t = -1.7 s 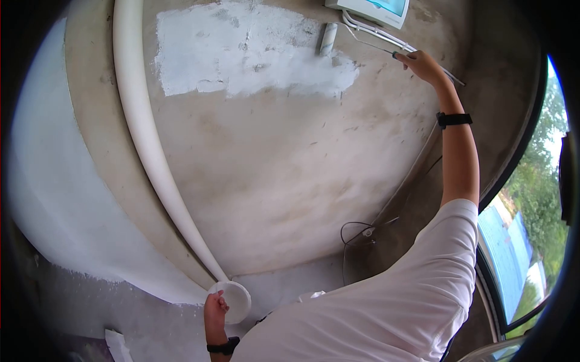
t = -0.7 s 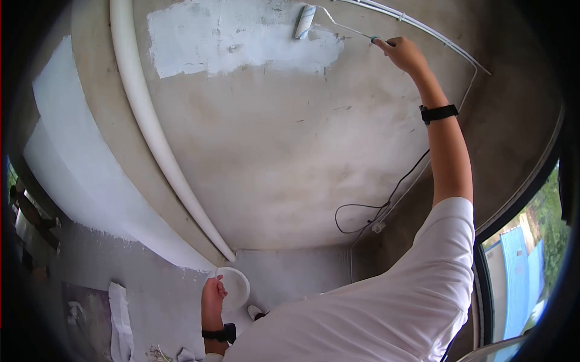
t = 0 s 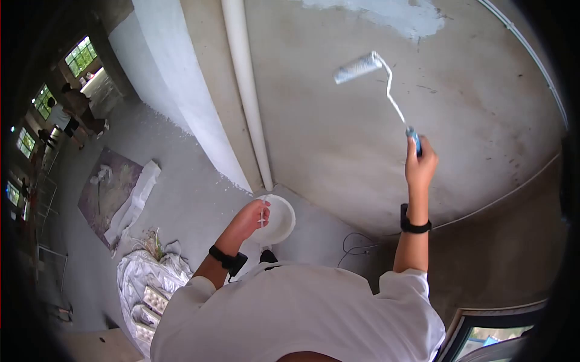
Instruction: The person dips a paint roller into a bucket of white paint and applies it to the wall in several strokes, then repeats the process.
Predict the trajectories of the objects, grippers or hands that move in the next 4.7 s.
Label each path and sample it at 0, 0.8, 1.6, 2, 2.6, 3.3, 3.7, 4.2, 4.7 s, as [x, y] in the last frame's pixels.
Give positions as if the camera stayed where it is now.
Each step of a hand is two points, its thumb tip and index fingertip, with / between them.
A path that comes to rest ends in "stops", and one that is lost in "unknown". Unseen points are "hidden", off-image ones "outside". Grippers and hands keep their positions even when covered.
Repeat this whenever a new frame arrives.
small paint roller with blue handle: [389, 92] [337, 228] [315, 232] [315, 230] [313, 230] [318, 228] stops
white paint bucket: [271, 220] [299, 218] [306, 221] stops
left hand: [263, 204]/[270, 205] [288, 196]/[295, 202] [297, 206]/[305, 211] [295, 204]/[304, 210] stops
right hand: [411, 136]/[412, 143] [360, 253]/[365, 253] [338, 254]/[343, 245] [338, 251]/[342, 245] [330, 245]/[335, 239] [338, 247]/[344, 241] [342, 250]/[348, 246] stops

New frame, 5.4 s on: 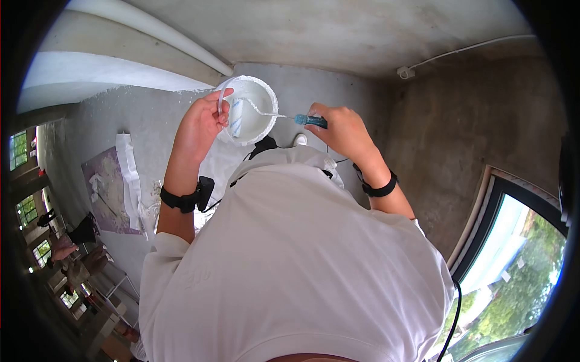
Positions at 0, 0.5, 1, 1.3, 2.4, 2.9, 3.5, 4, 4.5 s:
small paint roller with blue handle: [268, 114] [269, 116] [273, 116] [276, 115] [279, 112] [280, 110] [281, 103] [277, 108] [273, 111]
right hand: [312, 126]/[317, 118] [312, 130]/[317, 122] [317, 132]/[322, 125] [319, 130]/[324, 123] [321, 127]/[326, 119] [323, 125]/[328, 119] [325, 122]/[329, 114] [323, 125]/[327, 115] [320, 127]/[324, 117]

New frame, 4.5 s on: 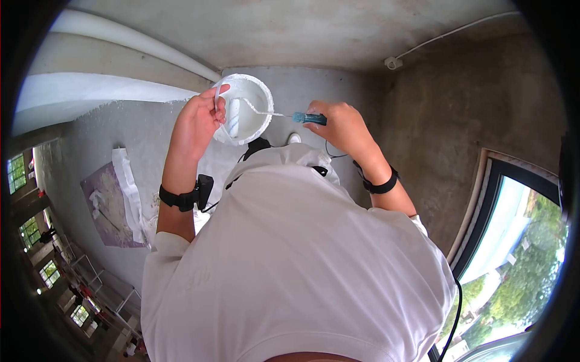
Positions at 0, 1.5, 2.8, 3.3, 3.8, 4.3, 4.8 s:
small paint roller with blue handle: [266, 113] [219, 58] hidden hidden hidden hidden hidden
white paint bucket: [240, 109] [167, 79] [197, 72] [195, 68] [204, 69] [207, 70] [208, 74]
left hand: [205, 98]/[226, 90] [165, 69]/[185, 61] [195, 51]/[199, 60] [197, 50]/[198, 58] [203, 50]/[208, 53] [206, 50]/[215, 51] [202, 56]/[214, 55]
right hand: [311, 125]/[314, 115] [272, 67]/[274, 50] unknown

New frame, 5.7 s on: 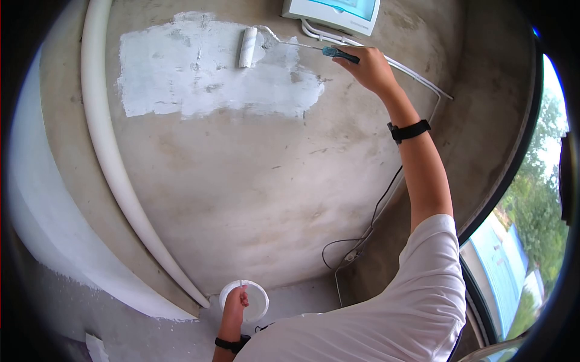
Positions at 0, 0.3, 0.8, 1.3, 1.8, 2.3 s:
small paint roller with blue handle: [287, 43] [304, 47] [337, 58] [363, 70] [334, 60] [273, 44]
white paint bucket: [245, 301] [249, 299] [260, 297] [271, 294] [256, 301] [230, 308]
left hand: [243, 287]/[246, 289] [248, 286]/[250, 287] [260, 283]/[260, 285] [269, 281]/[270, 282] [254, 287]/[257, 288] [228, 293]/[231, 296]
right hand: [338, 60]/[338, 49] [351, 66]/[352, 54] [380, 78]/[380, 69] [402, 92]/[402, 83] [381, 84]/[382, 71] [326, 60]/[332, 57]

